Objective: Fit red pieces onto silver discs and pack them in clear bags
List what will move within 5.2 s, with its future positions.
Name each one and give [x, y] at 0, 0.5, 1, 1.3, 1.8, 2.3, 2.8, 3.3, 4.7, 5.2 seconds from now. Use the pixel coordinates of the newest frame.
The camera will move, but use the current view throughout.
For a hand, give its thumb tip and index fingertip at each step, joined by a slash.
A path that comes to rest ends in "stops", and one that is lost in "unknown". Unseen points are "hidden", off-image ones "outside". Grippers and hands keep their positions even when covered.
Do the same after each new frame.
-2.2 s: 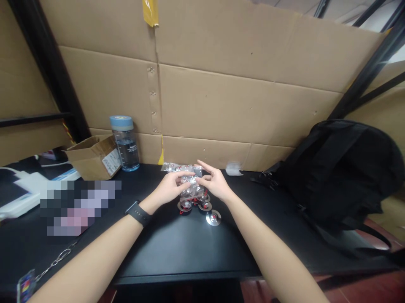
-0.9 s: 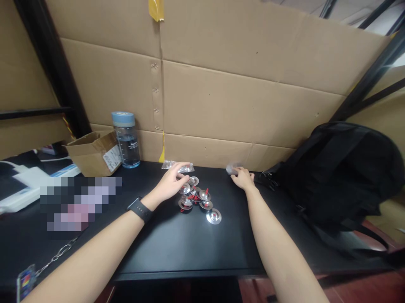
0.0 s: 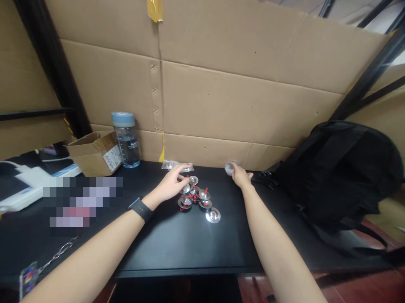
small clear plastic bag: [186, 167] [186, 167] [184, 168] [184, 169] [185, 168] [205, 171] [207, 173] [193, 176] [193, 169] [192, 168]
left hand: [189, 179]/[192, 167] [188, 179]/[192, 169] [179, 173]/[182, 166] [181, 176]/[184, 168] [183, 178]/[186, 170] [182, 180]/[186, 172] [186, 181]/[188, 173] [193, 183]/[193, 172] [189, 171]/[188, 171] [189, 172]/[191, 172]
right hand: [234, 174]/[230, 164] [234, 174]/[230, 165] [214, 172]/[210, 168] [198, 179]/[189, 169] [198, 177]/[192, 168] [210, 177]/[207, 170] [215, 169]/[210, 170] [203, 171]/[197, 172] [206, 167]/[208, 160] [193, 181]/[187, 178]

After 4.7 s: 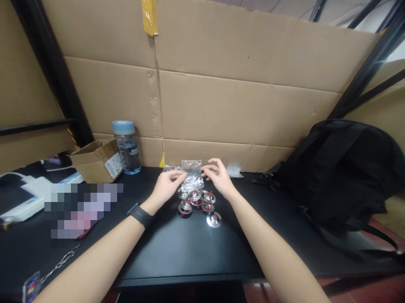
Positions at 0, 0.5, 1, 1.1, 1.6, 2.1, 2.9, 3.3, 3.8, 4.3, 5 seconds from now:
small clear plastic bag: [192, 173] [192, 172] [232, 170] [231, 171] [231, 171] [231, 171] [231, 169] [231, 167] [233, 170] stops
small clear plastic bag: hidden hidden hidden hidden [179, 174] [179, 174] [179, 173] [173, 174] [190, 177] [195, 179] [194, 173]
left hand: [188, 175]/[187, 175] [188, 176]/[190, 175] [188, 179]/[189, 176] [185, 176]/[186, 173] [173, 181]/[178, 175] [174, 182]/[179, 179] [177, 181]/[181, 171] [174, 177]/[176, 175] [188, 175]/[186, 174] [193, 188]/[193, 177] [192, 179]/[190, 168]
right hand: [205, 170]/[207, 163] [193, 184]/[187, 182] [237, 176]/[234, 175] [232, 176]/[231, 176] [236, 175]/[232, 168] [234, 175]/[233, 166] [233, 169]/[231, 161] [232, 168]/[230, 161] [197, 176]/[195, 169] [201, 173]/[201, 174] [199, 181]/[200, 173]

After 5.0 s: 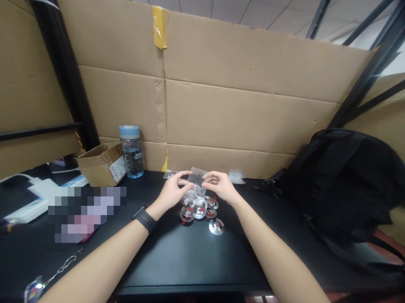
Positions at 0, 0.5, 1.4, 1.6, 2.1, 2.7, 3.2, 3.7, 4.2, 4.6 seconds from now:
small clear plastic bag: [197, 178] [187, 171] [236, 174] [234, 175] [233, 177] [234, 176] [237, 177] stops
small clear plastic bag: [169, 174] [169, 174] [169, 174] [169, 174] [175, 176] [167, 177] [196, 185] [199, 182] [196, 179] [194, 176]
left hand: [195, 184]/[193, 173] [188, 178]/[188, 177] [169, 181]/[172, 173] [174, 182]/[176, 174] [171, 182]/[173, 173] [161, 174]/[161, 177] [192, 182]/[194, 182] [193, 195]/[192, 192] [192, 181]/[191, 184] [190, 180]/[188, 178]
right hand: [202, 187]/[203, 179] [195, 188]/[192, 184] [239, 180]/[236, 178] [230, 181]/[231, 181] [239, 173]/[237, 176] [231, 171]/[229, 177] [199, 184]/[199, 179] [204, 179]/[205, 182] [201, 184]/[203, 177] [207, 179]/[206, 173]

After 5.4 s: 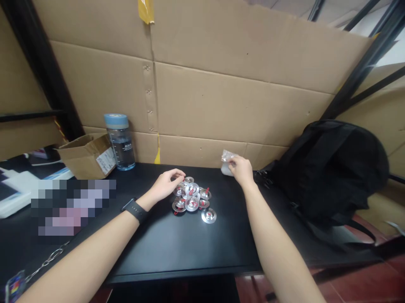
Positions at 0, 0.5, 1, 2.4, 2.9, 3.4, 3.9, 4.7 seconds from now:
small clear plastic bag: [228, 157] [227, 168] [230, 170] stops
silver disc: hidden hidden hidden [179, 190] [177, 194] [182, 192] [183, 189] [210, 178]
small red piece: hidden hidden hidden hidden hidden [176, 192] [176, 186] [164, 182]
left hand: [185, 177]/[185, 177] [181, 176]/[182, 176] [181, 176]/[182, 177] [177, 179]/[178, 183] [168, 194]/[174, 189] [175, 194]/[175, 194] [176, 189]/[176, 190] [159, 184]/[158, 185]
right hand: [230, 164]/[226, 163] [232, 172]/[229, 170] [191, 189]/[187, 189] [200, 174]/[202, 173] [201, 177]/[199, 177] [184, 196]/[182, 188] [181, 198]/[178, 187] [207, 181]/[208, 177]

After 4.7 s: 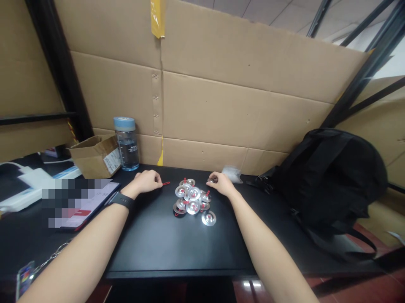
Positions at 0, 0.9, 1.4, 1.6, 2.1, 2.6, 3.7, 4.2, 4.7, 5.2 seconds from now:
silver disc: hidden [195, 185] [191, 181] [190, 181] [203, 181] [204, 182] [206, 184] [206, 184] hidden hidden
silver disc: hidden hidden hidden hidden [205, 196] [205, 196] [205, 196] [198, 177] [190, 177] [188, 178]
small red piece: hidden [195, 186] [190, 177] [190, 177] [182, 178] [165, 181] hidden hidden hidden hidden
small red piece: hidden hidden hidden hidden hidden hidden hidden [200, 176] [190, 174] [188, 175]
left hand: [161, 185]/[160, 186] [191, 188]/[190, 187] [190, 180]/[191, 179] [189, 181]/[190, 181] [178, 178]/[178, 179] [165, 180]/[162, 184] [170, 184]/[170, 186] [180, 178]/[182, 177] [186, 177]/[190, 175] [188, 178]/[189, 179]
right hand: [208, 184]/[209, 180] [197, 181]/[198, 188] [189, 176]/[193, 182] [187, 181]/[193, 180] [198, 176]/[202, 172] [202, 184]/[203, 182] [208, 197]/[208, 195] [200, 178]/[201, 179] [191, 177]/[193, 179] [190, 175]/[193, 177]

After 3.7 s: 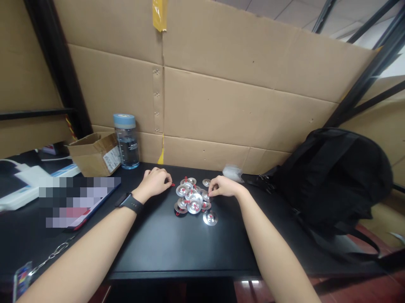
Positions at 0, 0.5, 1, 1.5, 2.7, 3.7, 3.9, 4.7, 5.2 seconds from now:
silver disc: [206, 195] [199, 176] [191, 176] [189, 177] [208, 181] [208, 182] hidden hidden hidden
small red piece: hidden [201, 175] [192, 173] [189, 174] [166, 177] hidden hidden hidden hidden
left hand: [170, 183]/[170, 184] [181, 177]/[183, 176] [188, 176]/[191, 174] [189, 177]/[190, 178] [163, 176]/[161, 179] [165, 183]/[166, 184] [166, 183]/[168, 182] [189, 181]/[191, 179] [186, 182]/[186, 182]
right hand: [209, 197]/[209, 195] [201, 177]/[203, 178] [192, 176]/[194, 178] [192, 174]/[195, 176] [208, 184]/[209, 179] [204, 185]/[202, 181] [196, 186]/[194, 185] [194, 176]/[195, 178] [189, 182]/[191, 177]

